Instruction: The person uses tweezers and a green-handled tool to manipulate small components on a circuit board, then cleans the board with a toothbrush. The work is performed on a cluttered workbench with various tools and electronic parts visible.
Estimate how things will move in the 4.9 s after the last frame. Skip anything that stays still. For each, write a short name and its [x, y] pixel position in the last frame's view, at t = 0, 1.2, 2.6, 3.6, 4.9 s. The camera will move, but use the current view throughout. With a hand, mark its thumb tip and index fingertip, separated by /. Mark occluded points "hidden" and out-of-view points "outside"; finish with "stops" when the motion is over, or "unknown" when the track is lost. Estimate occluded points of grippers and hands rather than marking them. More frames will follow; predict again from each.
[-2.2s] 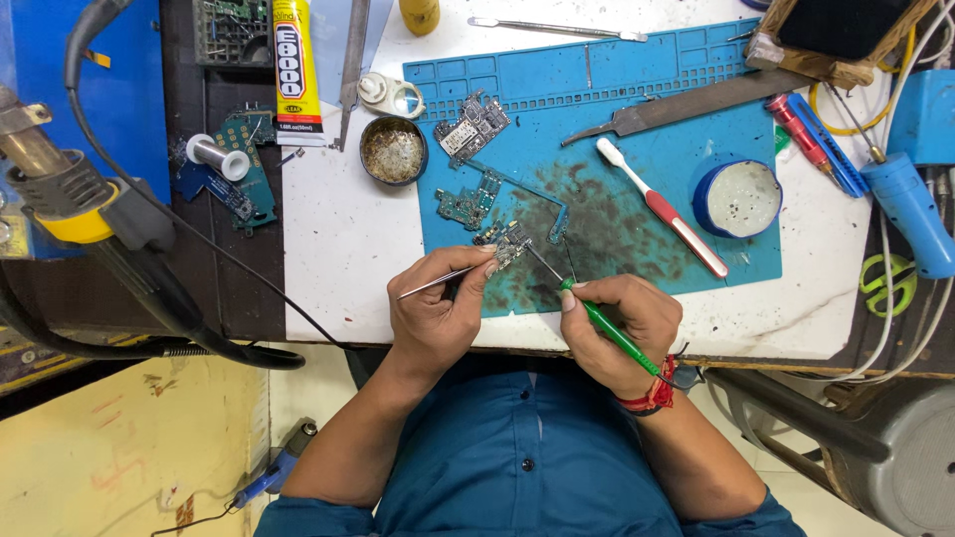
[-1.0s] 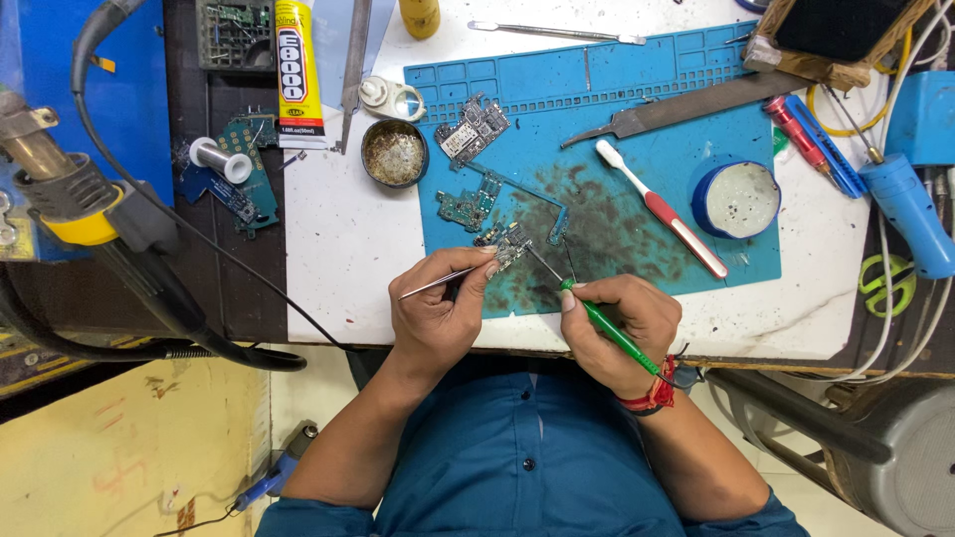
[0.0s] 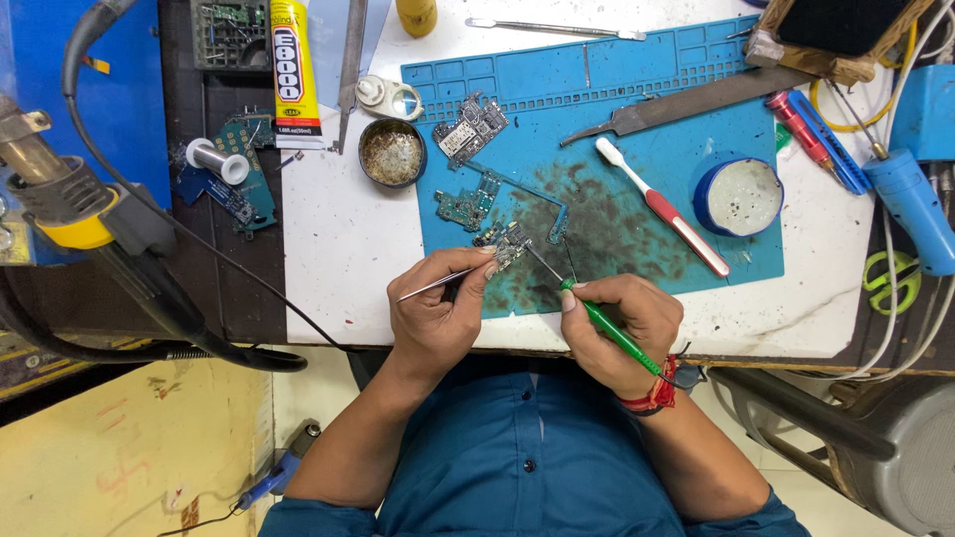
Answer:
green-handled soldering iron: [600, 319] [599, 318] [602, 320] [587, 335] [585, 337]
right hand: [570, 292]/[580, 291] [570, 293]/[580, 292] [572, 292]/[584, 292] [562, 317]/[575, 309] [560, 317]/[573, 309]

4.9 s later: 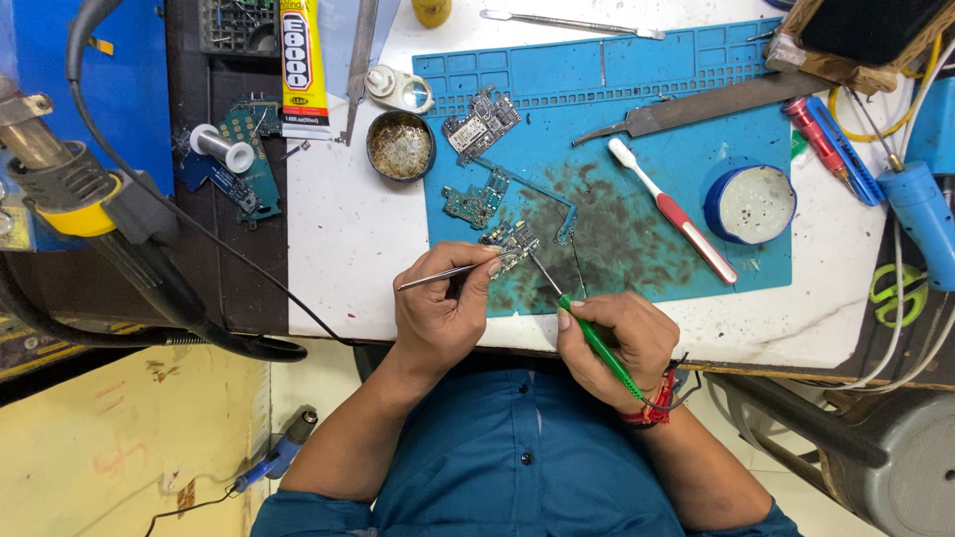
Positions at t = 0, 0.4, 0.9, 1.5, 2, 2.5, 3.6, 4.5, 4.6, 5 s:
metal tweezers: [442, 274] [441, 277] [442, 276] [441, 275] [441, 275] [442, 274] [435, 280] [401, 261] [403, 255] [412, 258]
green-handled soldering iron: [589, 334] [589, 336] [589, 336] [589, 334] [589, 333] [589, 332] [895, 27] [565, 261] [563, 247] [589, 221]
small circuit board with dense components: [509, 245] [510, 247] [510, 246] [509, 245] [509, 245] [509, 245] [504, 265] [507, 254] [509, 248] [543, 207]
left hand: [496, 260]/[491, 253] [496, 262]/[491, 255] [495, 261]/[490, 254] [495, 261]/[491, 252] [496, 260]/[491, 253] [494, 261]/[490, 252] [497, 256]/[490, 251] [432, 253]/[421, 241] [431, 248]/[422, 236] [443, 251]/[435, 240]
right hand: [565, 313]/[579, 306] [564, 312]/[578, 306] [564, 312]/[575, 305] [563, 310]/[577, 304] [564, 311]/[578, 304] [564, 311]/[577, 304] [802, 23]/outside [501, 286]/[548, 217] [502, 276]/[545, 205] [556, 240]/[571, 181]

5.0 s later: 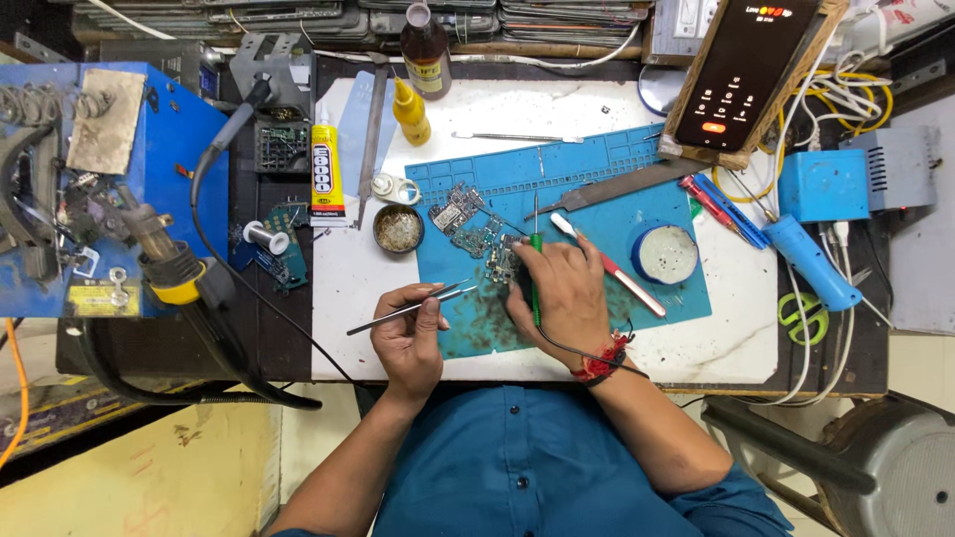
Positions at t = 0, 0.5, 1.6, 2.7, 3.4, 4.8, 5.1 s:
metal tweezers: [409, 309] [425, 283] [436, 281] stops
green-handled soldering iron: [536, 272] [533, 280] [563, 306] [564, 323] stops
left hand: [432, 302]/[426, 294] [455, 276]/[449, 267] [465, 274]/[464, 270] stops
right hand: [514, 287]/[518, 245] [508, 294]/[511, 254] [548, 306]/[553, 281] [537, 308]/[544, 305] stops

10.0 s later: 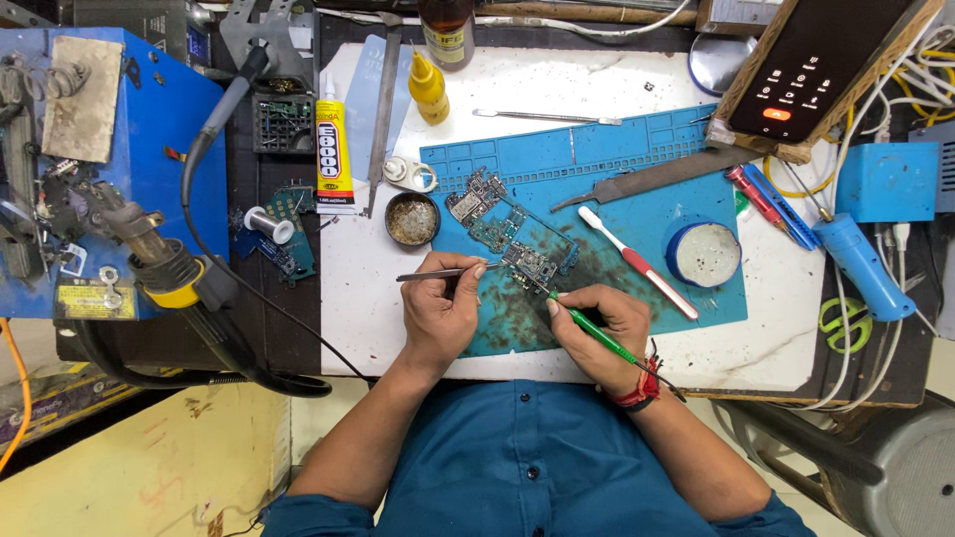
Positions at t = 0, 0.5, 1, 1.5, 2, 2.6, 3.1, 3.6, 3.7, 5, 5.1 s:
green-handled soldering iron: [582, 321] [582, 321] [583, 321] [583, 320] [583, 322] [589, 314] [577, 285] [587, 298] [597, 330] [579, 332] [579, 333]
right hand: [554, 304]/[560, 300] [554, 305]/[560, 301] [553, 304]/[561, 300] [554, 304]/[560, 300] [554, 305]/[561, 301] [555, 301]/[561, 275] [537, 291]/[554, 252] [571, 301]/[582, 269] [569, 309]/[576, 293] [552, 314]/[560, 312] [552, 314]/[560, 312]

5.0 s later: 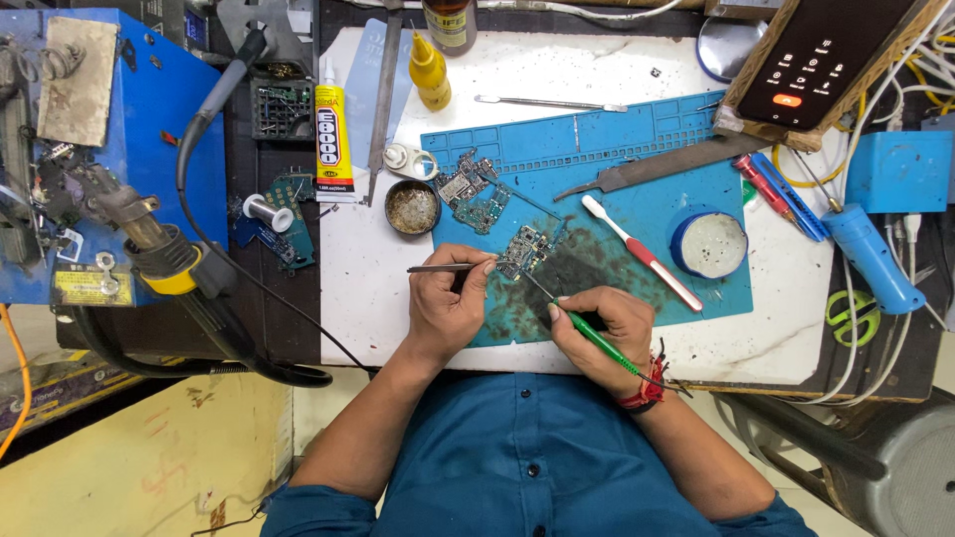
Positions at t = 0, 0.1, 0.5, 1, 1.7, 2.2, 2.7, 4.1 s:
metal tweezers: [455, 267] [455, 267] [455, 267] [456, 267] [456, 267] [456, 267] [457, 266] [436, 264]
green-handled soldering iron: [583, 327] [583, 327] [584, 327] [585, 328] [588, 327] [588, 326] [589, 326] [567, 270]
left hand: [489, 261]/[488, 260] [489, 261]/[488, 260] [489, 261]/[488, 261] [489, 261]/[487, 262] [493, 261]/[488, 262] [493, 262]/[489, 263] [494, 263]/[490, 263] [467, 249]/[461, 240]
right hand: [556, 308]/[565, 305] [556, 308]/[565, 305] [555, 310]/[563, 307] [559, 309]/[566, 306] [560, 310]/[569, 305] [560, 309]/[567, 306] [563, 309]/[572, 305] [511, 294]/[554, 234]

